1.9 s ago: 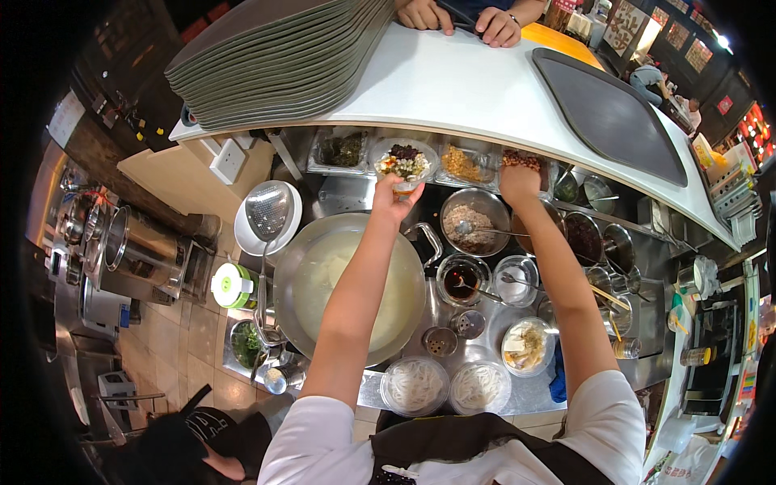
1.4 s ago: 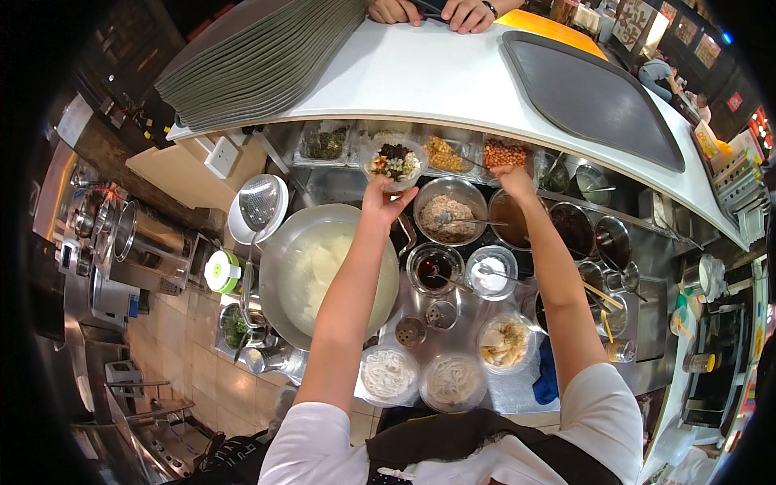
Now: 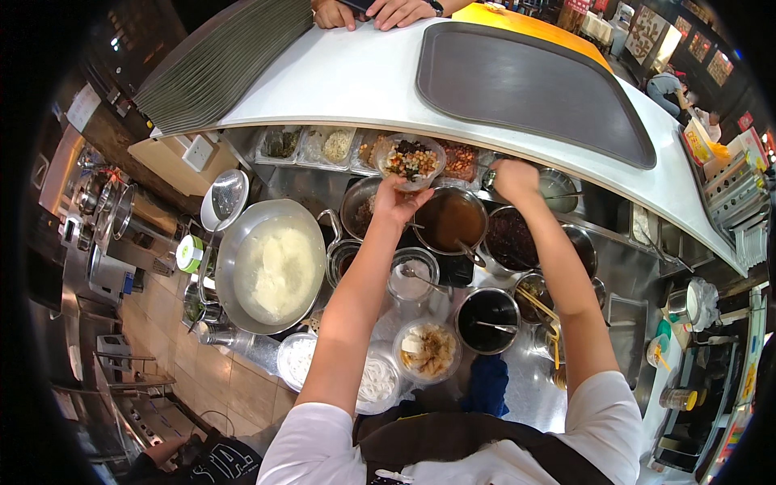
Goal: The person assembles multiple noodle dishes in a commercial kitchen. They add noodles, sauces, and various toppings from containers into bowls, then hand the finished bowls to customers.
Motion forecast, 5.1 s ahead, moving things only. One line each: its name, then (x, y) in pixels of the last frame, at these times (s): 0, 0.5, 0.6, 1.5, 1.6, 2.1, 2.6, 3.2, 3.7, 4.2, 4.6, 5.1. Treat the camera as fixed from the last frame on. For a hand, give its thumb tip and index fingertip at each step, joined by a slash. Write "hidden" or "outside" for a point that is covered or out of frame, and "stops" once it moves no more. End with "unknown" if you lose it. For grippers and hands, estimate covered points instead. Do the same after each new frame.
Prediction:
clear plastic bowl of noodles with toppings: (410, 161) (407, 176) (406, 181) (435, 192) (445, 191) (466, 185) (452, 190) (459, 190) (470, 187) (400, 202) (319, 225) (317, 218)
left hand: (403, 179)/(411, 172) (396, 201)/(410, 191) (391, 210)/(408, 198) (418, 223)/(431, 208) (428, 220)/(440, 207) (454, 207)/(462, 204) (440, 214)/(445, 209) (447, 214)/(454, 209) (460, 208)/(465, 204) (386, 236)/(395, 217) (306, 257)/(318, 239) (304, 242)/(314, 229)
right hand: (503, 174)/(493, 167) (509, 155)/(514, 143) (509, 160)/(514, 147) (518, 178)/(517, 181) (528, 176)/(526, 178) (538, 152)/(537, 142) (510, 185)/(510, 177) (525, 175)/(519, 174) (540, 159)/(540, 148) (490, 170)/(498, 170) (406, 225)/(417, 219) (417, 211)/(421, 210)

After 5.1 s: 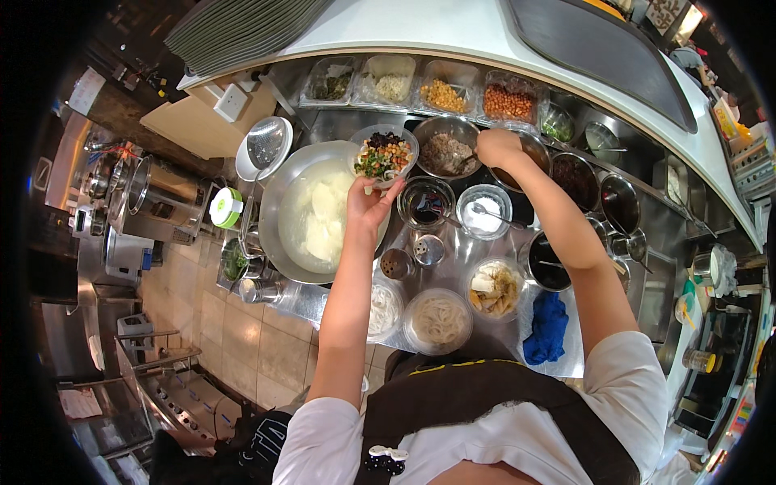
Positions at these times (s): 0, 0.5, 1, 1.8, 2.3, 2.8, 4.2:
clear plastic bowl of noodles with toppings: (383, 155) (381, 157) (385, 158) (387, 160) (397, 157) (391, 159) (484, 252)
metal minced meat spoon: (466, 159) (458, 155) (432, 124) (438, 119) (453, 151) (458, 128) (451, 153)
left hand: (372, 180)/(377, 168) (369, 182)/(378, 171) (375, 187)/(380, 172) (379, 190)/(385, 172) (383, 188)/(391, 171) (379, 191)/(389, 173) (450, 283)/(461, 250)
right hand: (487, 150)/(488, 150) (477, 151)/(477, 159) (475, 126)/(477, 133) (477, 132)/(479, 136) (464, 157)/(466, 161) (495, 137)/(492, 142) (522, 253)/(512, 253)

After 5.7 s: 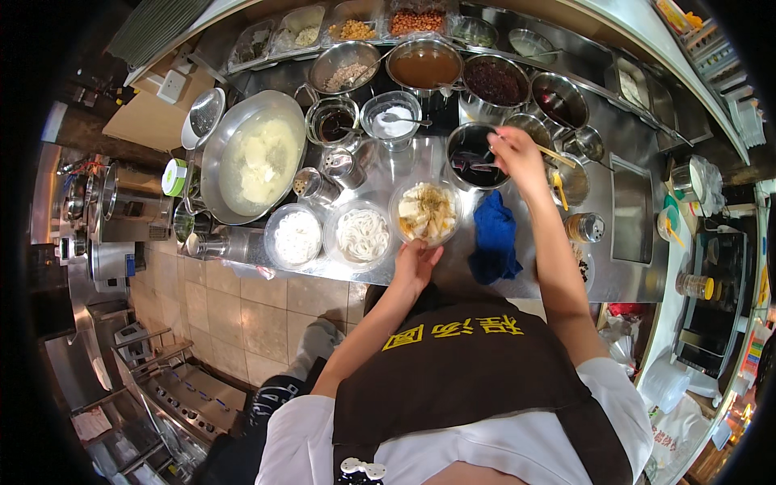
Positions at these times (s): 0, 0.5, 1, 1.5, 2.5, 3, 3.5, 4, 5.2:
clear plastic bowl of tofu pudding and yellow strips: (426, 212) (422, 201) (389, 124) (398, 78) (396, 82) (385, 80) (403, 82) (423, 83) (449, 72)
steel brown sauce ladle: (449, 87) (451, 77) (464, 66) (477, 44) (490, 57) (442, 93) stops
metal chili paste spoon: hidden hidden hidden hidden hidden hidden hidden (504, 92) (535, 69)
left hand: (423, 243)/(423, 236) (412, 246)/(409, 220) (380, 159)/(384, 145) (392, 100)/(393, 92) (388, 102)/(393, 99) (371, 108)/(379, 101) (385, 112)/(395, 104) (402, 115)/(413, 104) (441, 98)/(440, 90)
right hand: (490, 137)/(495, 132) (456, 66)/(456, 70) (497, 55)/(489, 58) (528, 32)/(516, 32) (530, 56)/(522, 55) (453, 109)/(456, 93) (516, 95)/(523, 98) (505, 92)/(509, 99) (568, 86)/(561, 93)

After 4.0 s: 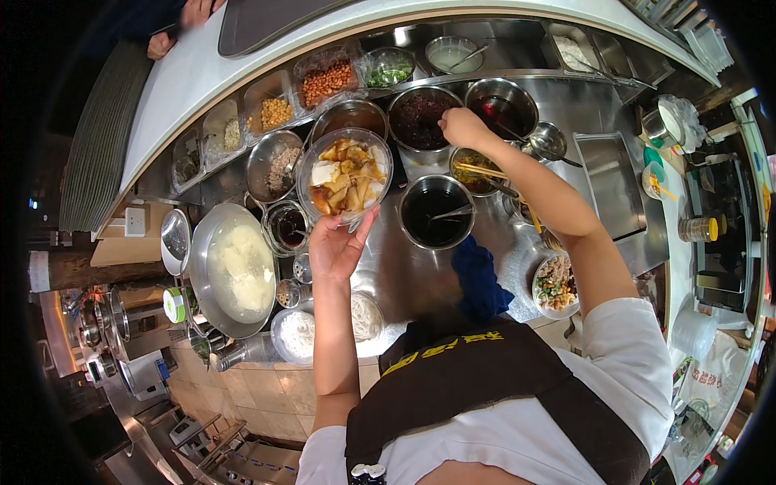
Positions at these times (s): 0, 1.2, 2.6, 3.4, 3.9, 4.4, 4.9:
clear plastic bowl of tofu pudding and yellow strips: (346, 175) (368, 145) (383, 130) (454, 113) (453, 119) (458, 116) (472, 110)
metal chili paste spoon: (439, 124) (460, 94) (460, 122) hidden hidden hidden hidden
steel chili oil ladle: (509, 131) hidden hidden (518, 117) (519, 113) (535, 109) (515, 89)
left hand: (339, 219)/(347, 192) (370, 180)/(369, 163) (385, 166)/(381, 148) (445, 140)/(444, 131) (444, 144)/(444, 138) (450, 141)/(449, 132) (466, 134)/(465, 125)
right hand: (440, 124)/(447, 127) (502, 99)/(497, 110) (459, 122)/(471, 129) (529, 119)/(532, 116) (543, 121)/(546, 120) (574, 116)/(571, 118) (571, 112)/(568, 105)

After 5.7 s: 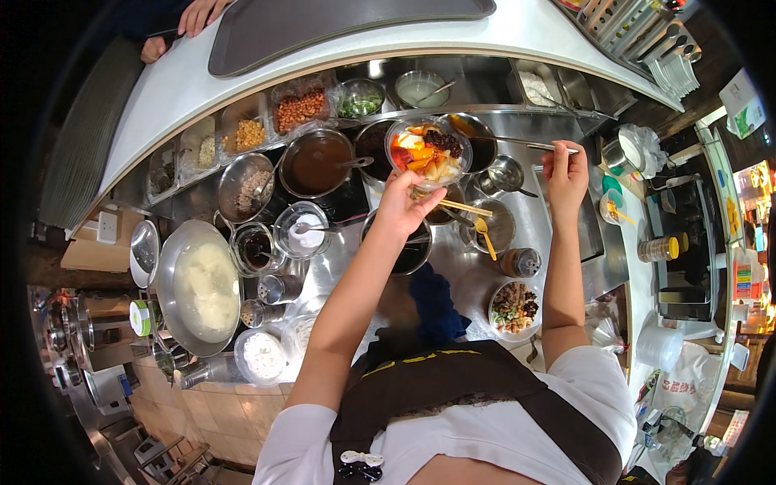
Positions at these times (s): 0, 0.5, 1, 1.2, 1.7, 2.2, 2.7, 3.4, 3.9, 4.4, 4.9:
clear plastic bowl of tofu pudding and yellow strips: (428, 150) (361, 196) (206, 245) (174, 256) (159, 225) (157, 209) (162, 192) (176, 176) (192, 169) (215, 155) (250, 134)
steel chili oil ladle: (503, 138) (472, 163) hidden hidden hidden hidden hidden hidden hidden hidden hidden
metal peanut spoon: hidden hidden hidden hidden hidden hidden hidden hidden hidden (285, 112) (321, 112)
metal fried soybean spoon: hidden hidden hidden hidden hidden hidden hidden (223, 132) (266, 139) hidden hidden
left hand: (421, 178)/(419, 166) (347, 235)/(353, 214) (208, 279)/(207, 259) (176, 283)/(178, 267) (160, 244)/(163, 234) (159, 224)/(162, 216) (163, 207)/(167, 199) (178, 192)/(181, 185) (195, 186)/(195, 182) (217, 171)/(219, 169) (248, 150)/(252, 151)
right hand: (557, 145)/(553, 146) (491, 173)/(496, 171) (341, 117)/(358, 107) (343, 102)/(349, 103) (181, 169)/(184, 163) (191, 152)/(194, 150) (198, 133)/(199, 129) (236, 131)/(236, 128) (283, 137)/(282, 137) (302, 112)/(297, 110) (349, 113)/(342, 111)

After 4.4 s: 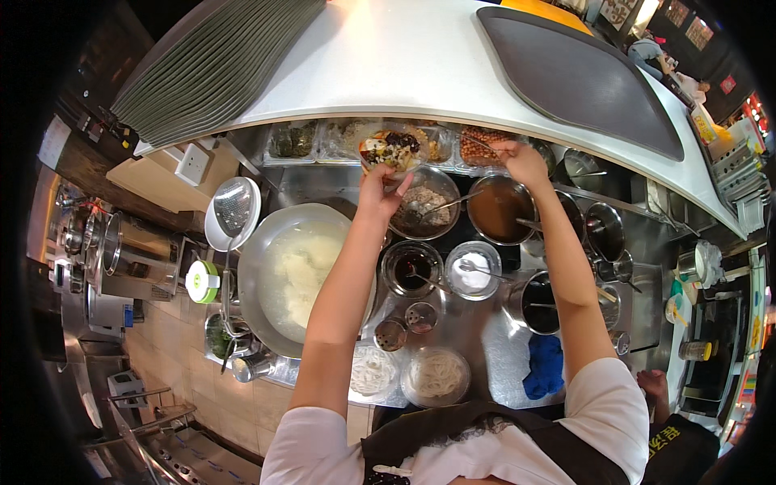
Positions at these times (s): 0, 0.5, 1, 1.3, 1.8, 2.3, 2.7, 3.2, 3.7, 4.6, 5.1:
clear plastic bowl of tofu pudding and yellow strips: (390, 149) (439, 147) (456, 145) (449, 149) (441, 195) (447, 243) (435, 254) (442, 266) (453, 289) (542, 379) (542, 383)
steel pot of chopped scallions: (542, 155) (542, 155) (542, 155) (542, 155) (542, 155) (542, 155) (542, 155) (553, 148) (640, 222) (625, 395) (610, 421)
metal peanut spoon: (483, 143) (502, 156) (556, 151) hidden hidden hidden hidden hidden hidden hidden hidden
left hand: (388, 168)/(388, 166) (432, 163)/(433, 165) (452, 156)/(451, 156) (440, 161)/(445, 157) (425, 231)/(427, 203) (441, 296)/(434, 261) (424, 306)/(425, 275) (433, 321)/(425, 285) (433, 340)/(439, 303) (515, 397)/(529, 384) (519, 398)/(532, 378)
right hand: (503, 154)/(494, 147) (528, 169)/(519, 162) (567, 162)/(557, 152) (501, 172)/(498, 168) (518, 172)/(532, 161) (526, 168)/(527, 165) (547, 153)/(545, 153) (541, 140)/(549, 137) (614, 208)/(619, 200) (616, 387)/(623, 387) (597, 418)/(610, 426)

